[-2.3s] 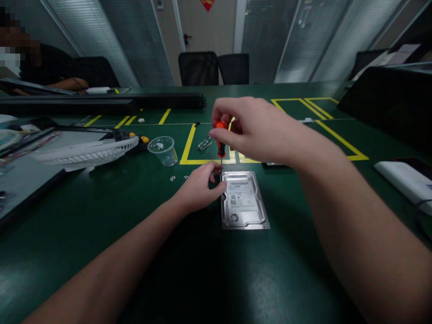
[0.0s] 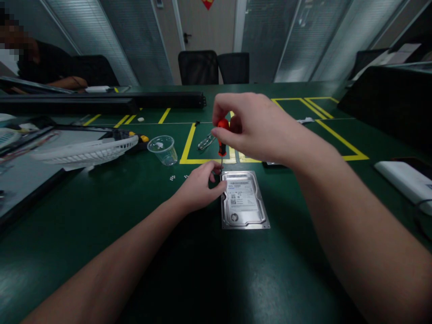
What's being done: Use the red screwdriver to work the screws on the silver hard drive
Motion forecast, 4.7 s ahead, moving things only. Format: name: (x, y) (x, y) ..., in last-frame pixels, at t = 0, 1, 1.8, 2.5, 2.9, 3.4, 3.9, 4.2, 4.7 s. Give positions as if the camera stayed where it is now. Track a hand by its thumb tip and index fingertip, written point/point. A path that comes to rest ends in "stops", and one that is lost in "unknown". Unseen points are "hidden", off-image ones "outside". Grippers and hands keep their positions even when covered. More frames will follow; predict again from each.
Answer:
right hand: (216, 131)/(216, 131) (217, 133)/(212, 135) (206, 138)/(218, 138) (213, 133)/(214, 131) (216, 132)/(217, 132) (223, 130)/(212, 133) (214, 134)/(219, 131) (218, 133)/(219, 135) (223, 128)/(216, 135)

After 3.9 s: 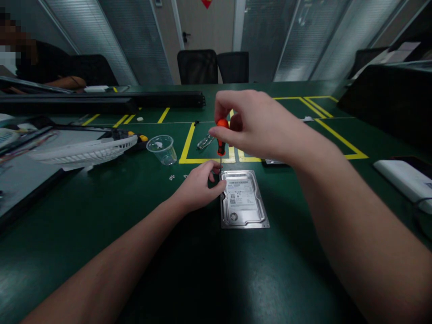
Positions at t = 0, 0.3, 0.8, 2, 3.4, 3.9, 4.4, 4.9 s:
right hand: (213, 132)/(218, 129) (217, 131)/(218, 133) (222, 127)/(215, 133) (220, 125)/(213, 132) (221, 128)/(214, 134) (212, 130)/(216, 130) (211, 131)/(219, 134) (218, 124)/(214, 132)

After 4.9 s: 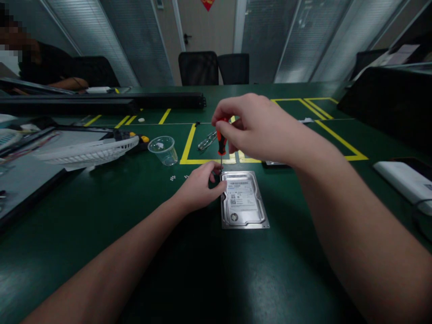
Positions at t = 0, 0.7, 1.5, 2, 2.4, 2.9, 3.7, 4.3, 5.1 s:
right hand: (220, 126)/(216, 134) (214, 131)/(215, 135) (214, 134)/(219, 131) (215, 136)/(220, 135) (218, 124)/(217, 137) (215, 131)/(222, 133) (216, 125)/(220, 137) (221, 129)/(228, 134) (226, 129)/(217, 134)

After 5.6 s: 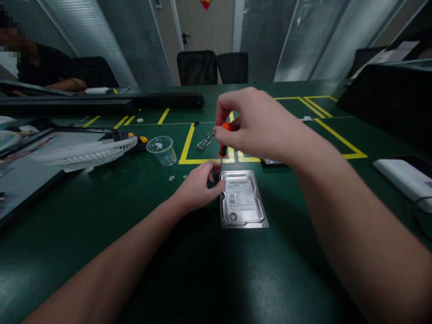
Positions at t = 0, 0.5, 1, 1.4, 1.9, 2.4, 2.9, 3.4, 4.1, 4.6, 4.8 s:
right hand: (218, 131)/(221, 132) (214, 134)/(214, 136) (216, 129)/(224, 132) (207, 133)/(217, 135) (215, 128)/(211, 131) (217, 133)/(218, 133) (215, 127)/(212, 134) (217, 133)/(221, 133) (221, 126)/(214, 135) (214, 132)/(222, 134) (219, 129)/(215, 131)

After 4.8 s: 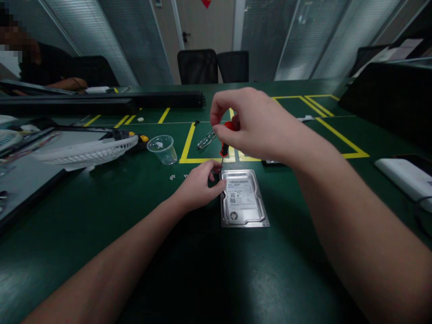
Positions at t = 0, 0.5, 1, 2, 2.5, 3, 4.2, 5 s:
right hand: (220, 128)/(216, 130) (204, 131)/(216, 135) (216, 126)/(218, 131) (215, 125)/(214, 132) (218, 131)/(214, 133) (218, 128)/(212, 133) (215, 126)/(209, 130) (209, 129)/(217, 135)

